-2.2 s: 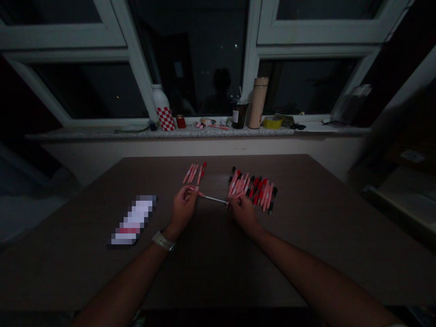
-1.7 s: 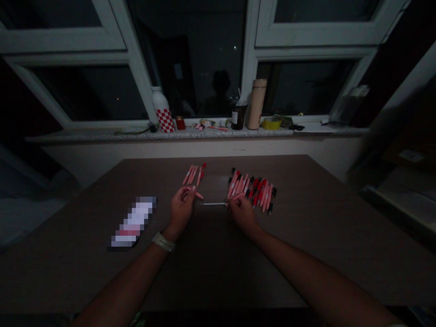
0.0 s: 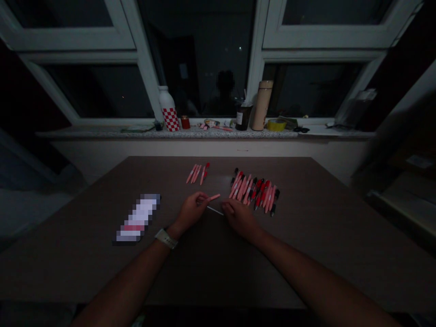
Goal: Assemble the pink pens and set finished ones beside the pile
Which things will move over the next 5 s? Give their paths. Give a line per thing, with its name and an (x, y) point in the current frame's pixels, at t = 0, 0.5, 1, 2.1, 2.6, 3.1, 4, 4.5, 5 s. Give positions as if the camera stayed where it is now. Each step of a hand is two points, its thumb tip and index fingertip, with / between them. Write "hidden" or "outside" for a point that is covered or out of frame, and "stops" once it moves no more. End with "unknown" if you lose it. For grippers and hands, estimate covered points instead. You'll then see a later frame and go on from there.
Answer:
left hand: (211, 200)/(209, 200) (209, 197)/(206, 199) (207, 194)/(205, 195) (206, 199)/(207, 197) (213, 208)/(215, 206) (213, 205)/(212, 206) (219, 205)/(216, 203) stops
right hand: (225, 207)/(220, 205) (227, 208)/(221, 209) (227, 207)/(221, 207) (227, 202)/(226, 205) (228, 204)/(230, 208) (227, 206)/(229, 206) (226, 203)/(227, 201) stops

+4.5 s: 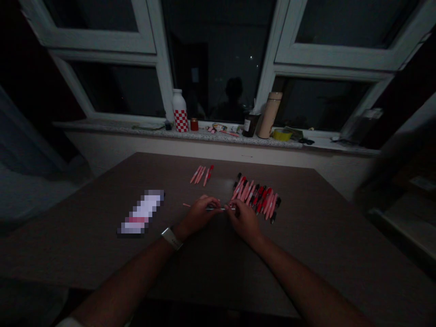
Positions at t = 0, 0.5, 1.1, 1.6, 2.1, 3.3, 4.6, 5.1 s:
pink pen barrel: (214, 199) (214, 199) (214, 199) (214, 199) (214, 199) (214, 199) (208, 195) (205, 186)
white pen refill: (219, 209) (222, 207) (221, 207) (223, 200) (223, 201) (222, 203) (222, 195) (223, 195)
left hand: (222, 209)/(220, 208) (221, 208)/(219, 205) (218, 209)/(216, 206) (188, 192)/(187, 191) (203, 200)/(203, 201) (210, 200)/(210, 198) (207, 195)/(206, 194) (202, 186)/(202, 185)

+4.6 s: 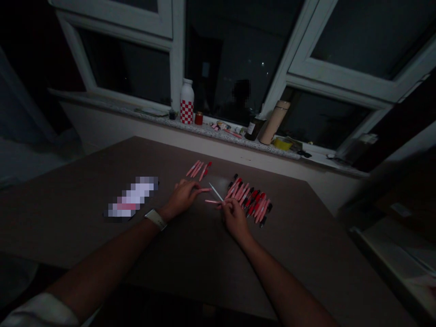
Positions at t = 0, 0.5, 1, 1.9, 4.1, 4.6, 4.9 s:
pink pen barrel: (203, 190) (202, 181) (203, 182) (209, 195) (221, 212) stops
white pen refill: (217, 193) (218, 192) (218, 193) (221, 200) (228, 197) stops
left hand: (202, 190)/(200, 190) (198, 181)/(198, 180) (197, 181)/(198, 179) (207, 194)/(208, 193) (150, 197)/(146, 196) (166, 194)/(167, 197) (175, 195)/(176, 195)

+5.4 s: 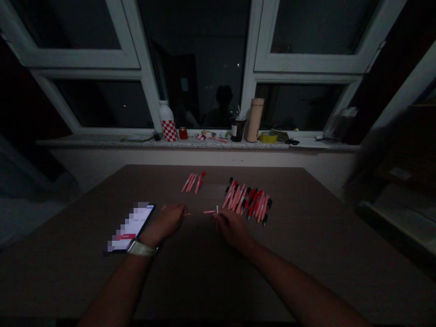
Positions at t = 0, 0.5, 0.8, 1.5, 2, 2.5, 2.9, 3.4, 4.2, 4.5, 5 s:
pink pen barrel: (219, 224) (221, 225) (222, 225) (220, 231) (219, 233) (221, 224) stops
small pink pen plunger: (187, 214) (208, 210) (212, 212) (210, 212) hidden hidden hidden hidden hidden hidden hidden
left hand: (187, 214)/(185, 216) (211, 209)/(211, 210) (214, 213)/(214, 213) (212, 210)/(213, 209) (214, 215)/(218, 215) (213, 214)/(215, 211) (212, 211)/(211, 212) (213, 213)/(210, 212) (214, 215)/(214, 216) stops
right hand: (216, 215)/(215, 222) (218, 211)/(219, 221) (218, 210)/(218, 218) (215, 213)/(214, 220) (213, 217)/(209, 219) (217, 210)/(216, 216) (216, 211)/(216, 214) (216, 212)/(219, 213) (215, 215)/(217, 217) stops

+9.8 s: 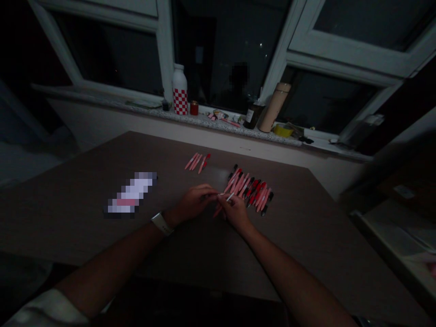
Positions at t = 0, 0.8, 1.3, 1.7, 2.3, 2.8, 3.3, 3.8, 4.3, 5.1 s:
pink pen barrel: (218, 211) (219, 210) (223, 210) (223, 209) (224, 209) (222, 212) (223, 213) (223, 212) (223, 211) (222, 219)
pink pen barrel: hidden (215, 194) (215, 194) (216, 196) (216, 194) (215, 208) (216, 208) (216, 207) (214, 201) (217, 210)
left hand: (217, 197)/(220, 196) (211, 188)/(208, 188) (211, 194)/(208, 193) (210, 196)/(208, 195) (211, 194)/(206, 194) (212, 196)/(213, 194) (213, 200)/(214, 204) (215, 201)/(214, 207) (214, 206)/(210, 207) (206, 183)/(211, 195)
right hand: (218, 196)/(217, 203) (221, 192)/(221, 201) (223, 193)/(222, 198) (224, 194)/(223, 197) (226, 192)/(226, 192) (222, 196)/(222, 196) (223, 195)/(222, 197) (223, 195)/(222, 197) (224, 193)/(222, 199) (219, 194)/(220, 206)

